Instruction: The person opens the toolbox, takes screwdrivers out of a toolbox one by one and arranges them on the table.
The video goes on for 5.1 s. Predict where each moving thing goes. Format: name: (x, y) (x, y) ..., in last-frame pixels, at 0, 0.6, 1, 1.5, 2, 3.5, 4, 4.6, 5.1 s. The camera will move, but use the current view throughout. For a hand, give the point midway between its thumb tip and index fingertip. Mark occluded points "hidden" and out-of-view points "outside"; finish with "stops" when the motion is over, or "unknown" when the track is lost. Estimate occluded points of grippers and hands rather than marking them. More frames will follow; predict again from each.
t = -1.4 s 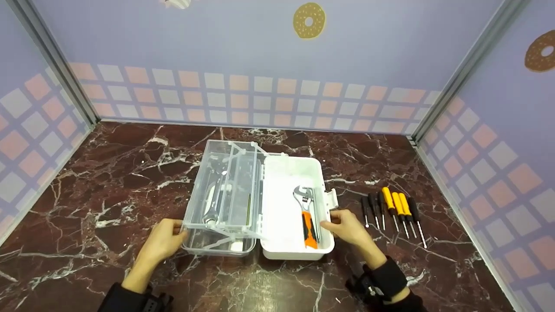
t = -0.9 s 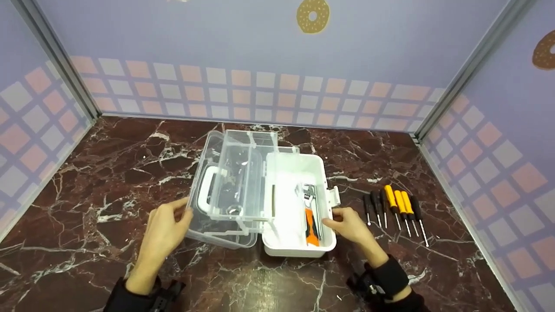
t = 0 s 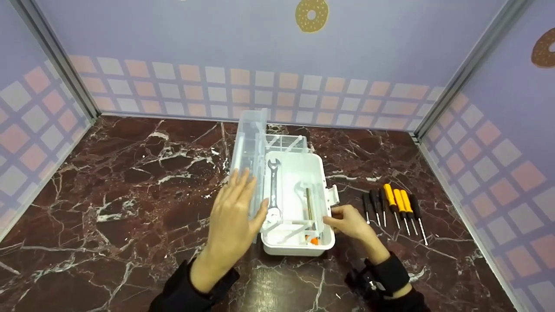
white plastic toolbox with clear lid: (284, 192) (285, 190) (287, 189) (292, 191) (296, 193) (298, 198) stops
left hand: (259, 185) (292, 193) (306, 197) (259, 180) (265, 185) (277, 192) stops
right hand: (320, 214) (308, 170) (301, 166) (314, 173) (323, 185) (336, 189) (329, 190) stops

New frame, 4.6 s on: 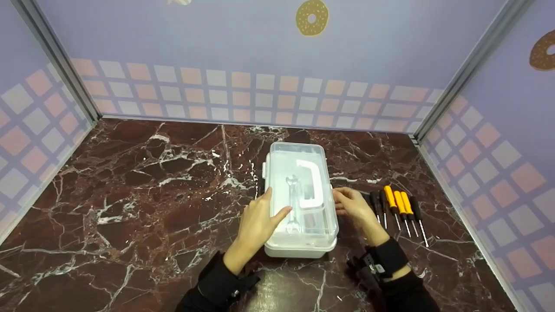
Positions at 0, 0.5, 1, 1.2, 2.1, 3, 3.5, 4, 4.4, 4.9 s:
white plastic toolbox with clear lid: (300, 200) (300, 200) (300, 200) (300, 200) (298, 199) (295, 199) (294, 192) (298, 192) (299, 193) (299, 186)
left hand: (278, 194) (278, 194) (279, 195) (278, 194) (334, 223) (325, 225) (277, 217) (256, 197) (260, 201) (264, 192)
right hand: (329, 189) (327, 190) (326, 196) (327, 195) (304, 145) (314, 151) (333, 163) (340, 184) (334, 196) (333, 191)

